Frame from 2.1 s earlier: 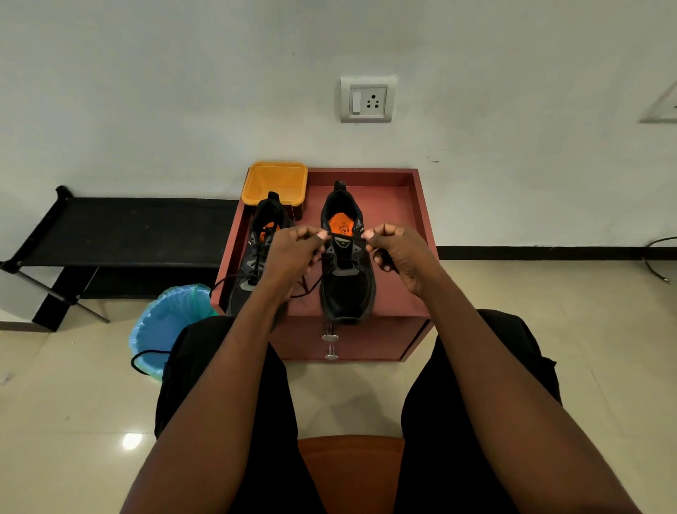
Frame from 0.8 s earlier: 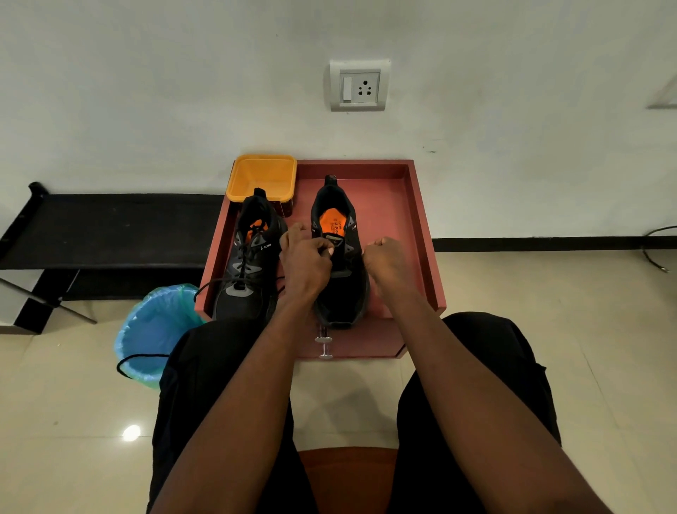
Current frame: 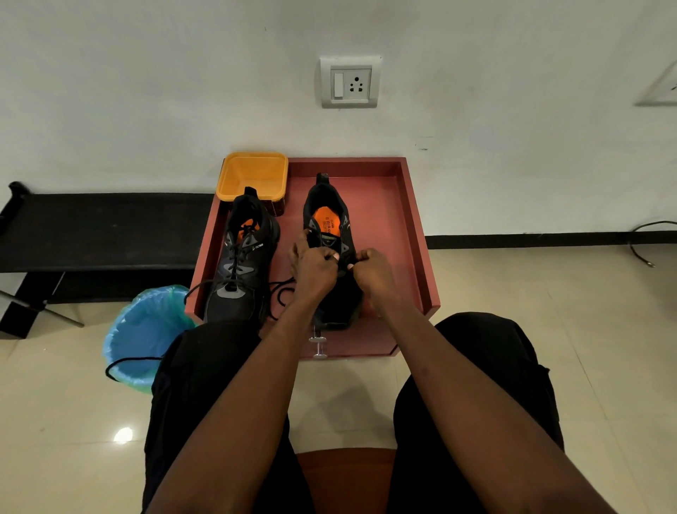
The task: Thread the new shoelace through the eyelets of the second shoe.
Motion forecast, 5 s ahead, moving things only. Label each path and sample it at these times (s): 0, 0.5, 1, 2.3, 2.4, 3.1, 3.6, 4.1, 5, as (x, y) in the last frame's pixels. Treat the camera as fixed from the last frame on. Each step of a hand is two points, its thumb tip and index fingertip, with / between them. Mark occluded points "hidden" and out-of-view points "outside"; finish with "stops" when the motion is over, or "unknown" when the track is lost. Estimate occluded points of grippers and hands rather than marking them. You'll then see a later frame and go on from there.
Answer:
black shoelace: (344, 263) (343, 263) (343, 262) (347, 254) (347, 256) (356, 256) (373, 247) (357, 256) (323, 271)
left hand: (337, 258)/(343, 266) (338, 258)/(320, 250) (337, 255)/(340, 270) (322, 272)/(301, 235) (325, 285)/(301, 245) (334, 298)/(324, 268) (336, 299)/(323, 265) (336, 295)/(322, 259) (319, 319)/(321, 327)
right hand: (353, 269)/(352, 262) (350, 265)/(350, 258) (350, 264)/(350, 259) (360, 250)/(358, 250) (354, 255)/(355, 253) (368, 250)/(366, 236) (423, 230)/(427, 222) (366, 253)/(366, 256) (313, 263)/(314, 275)

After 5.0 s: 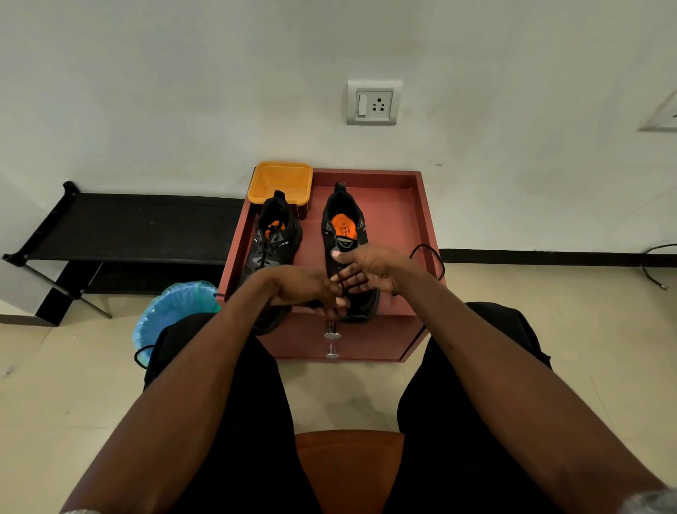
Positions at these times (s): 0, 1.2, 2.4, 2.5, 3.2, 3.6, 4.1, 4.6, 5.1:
black shoelace: (344, 265) (352, 246) (361, 241) (362, 240) (363, 249) (362, 250) (361, 246) (391, 232) (373, 245)
left hand: (339, 306)/(341, 314) (349, 246)/(348, 234) (356, 233)/(359, 240) (350, 234)/(355, 241) (355, 247)/(359, 249) (357, 242)/(342, 246) (353, 257)/(344, 235) (353, 276)/(339, 228) (354, 277)/(338, 226)
right hand: (335, 257)/(335, 269) (353, 233)/(357, 236) (363, 233)/(365, 238) (368, 235)/(368, 239) (372, 258)/(366, 255) (370, 259)/(365, 254) (366, 249)/(366, 251) (445, 217)/(446, 221) (387, 240)/(379, 241)

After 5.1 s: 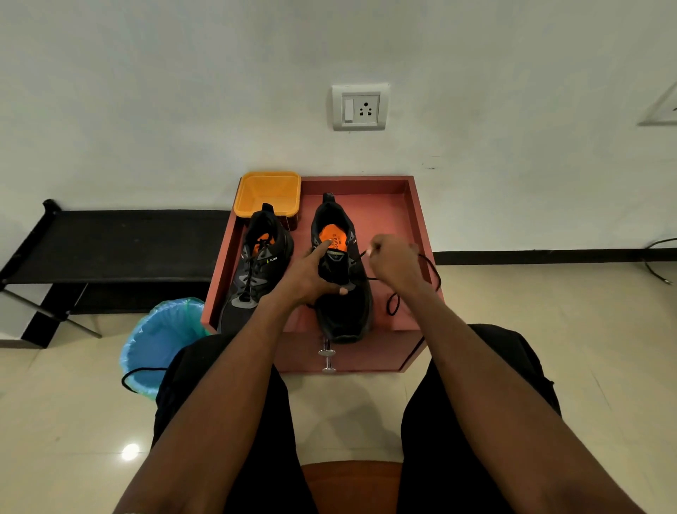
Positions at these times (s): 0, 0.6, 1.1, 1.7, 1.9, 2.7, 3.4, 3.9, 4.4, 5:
black shoelace: (364, 259) (360, 265) (384, 248) (371, 266) (358, 273) (366, 241) (338, 258) (326, 260) stops
left hand: (345, 293)/(328, 239) (346, 292)/(327, 239) (345, 292)/(327, 238) (330, 278)/(312, 233) (307, 274)/(308, 264) (290, 261)/(300, 257) (308, 264)/(312, 263) (318, 260)/(317, 264) (308, 267)/(315, 268) (313, 268)/(321, 265)
right hand: (379, 253)/(371, 254) (370, 263)/(364, 265) (432, 244)/(434, 234) (383, 283)/(392, 260) (361, 273)/(351, 258) (416, 230)/(416, 237) (359, 255)/(357, 264) (330, 263)/(327, 262) (346, 263)/(341, 259) (332, 264)/(331, 263)

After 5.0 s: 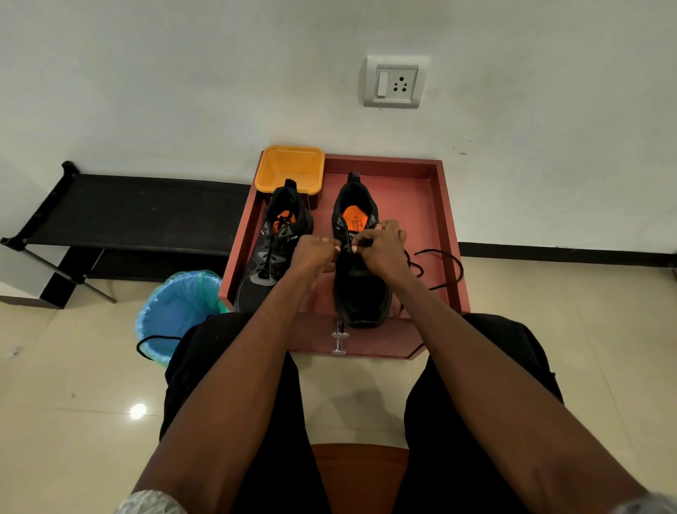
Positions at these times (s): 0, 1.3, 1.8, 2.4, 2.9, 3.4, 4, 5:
black shoelace: (347, 246) (356, 235) (361, 242) (362, 248) (365, 251) (374, 236) (378, 231) (361, 239)
left hand: (335, 250)/(343, 247) (320, 234)/(325, 241) (335, 245)/(337, 229) (333, 247)/(332, 256) (311, 255)/(308, 251) (351, 232)/(364, 232) (305, 228)/(309, 227) (332, 239)/(331, 240)
right hand: (354, 247)/(352, 246) (391, 244)/(367, 233) (391, 245)/(378, 226) (389, 254)/(381, 250) (389, 248)/(385, 249) (379, 219)/(373, 217) (443, 229)/(435, 225) (399, 240)/(397, 244)

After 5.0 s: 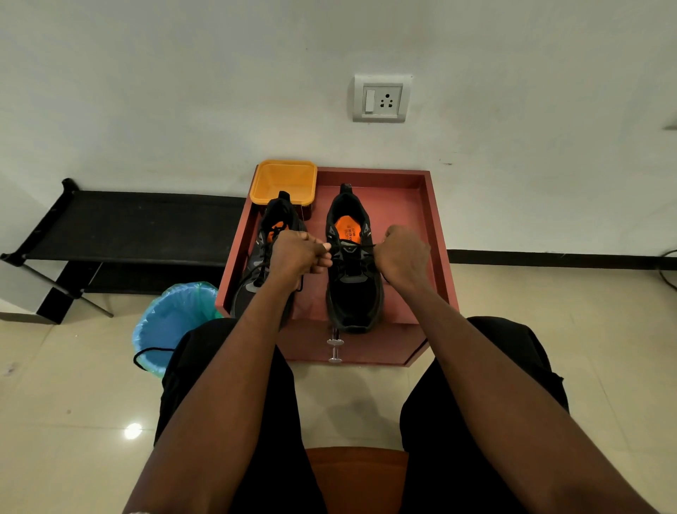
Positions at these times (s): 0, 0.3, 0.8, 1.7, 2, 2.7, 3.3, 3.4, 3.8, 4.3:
black shoelace: (352, 247) (342, 247) (340, 239) (338, 247) (342, 244) (325, 254) (323, 252) (337, 249) (324, 250) (326, 261)
left hand: (324, 247)/(323, 248) (327, 244)/(331, 241) (326, 235)/(327, 230) (331, 249)/(331, 249) (333, 245)/(330, 252) (311, 236)/(305, 219) (305, 229)/(304, 212) (327, 247)/(329, 242) (302, 254)/(299, 253) (329, 283)/(316, 287)
right hand: (388, 247)/(387, 251) (355, 249)/(347, 241) (354, 241)/(345, 241) (348, 245)/(346, 245) (355, 240)/(348, 236) (368, 240)/(355, 238) (365, 239)/(355, 238) (363, 239)/(355, 238) (365, 242)/(355, 238) (383, 256)/(376, 263)

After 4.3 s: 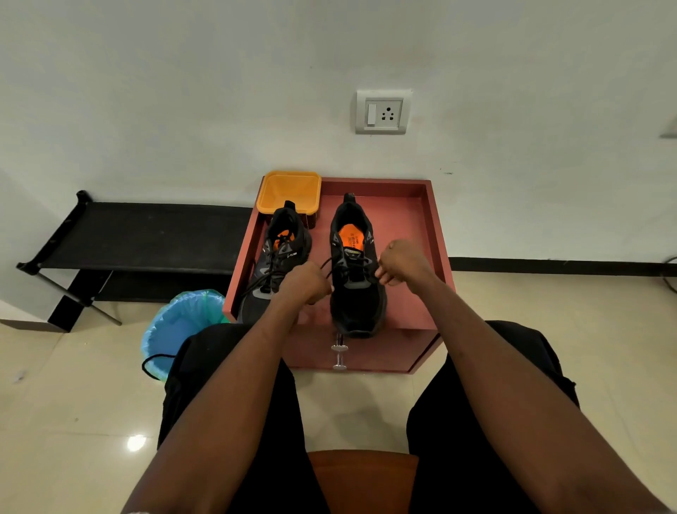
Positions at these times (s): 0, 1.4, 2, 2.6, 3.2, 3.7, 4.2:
black shoelace: (330, 267) (342, 243) (351, 234) (362, 243) (367, 255) stops
left hand: (334, 289)/(321, 292) (298, 255)/(293, 250) (323, 233)/(329, 235) (361, 241)/(365, 240) (358, 250)/(363, 255) (359, 252)/(363, 264) (360, 252)/(363, 262)
right hand: (386, 262)/(379, 269) (397, 230)/(390, 224) (387, 242)/(380, 237) (366, 241)/(369, 245) (383, 262)/(379, 262) (376, 265)/(372, 264) (376, 262)/(373, 259)

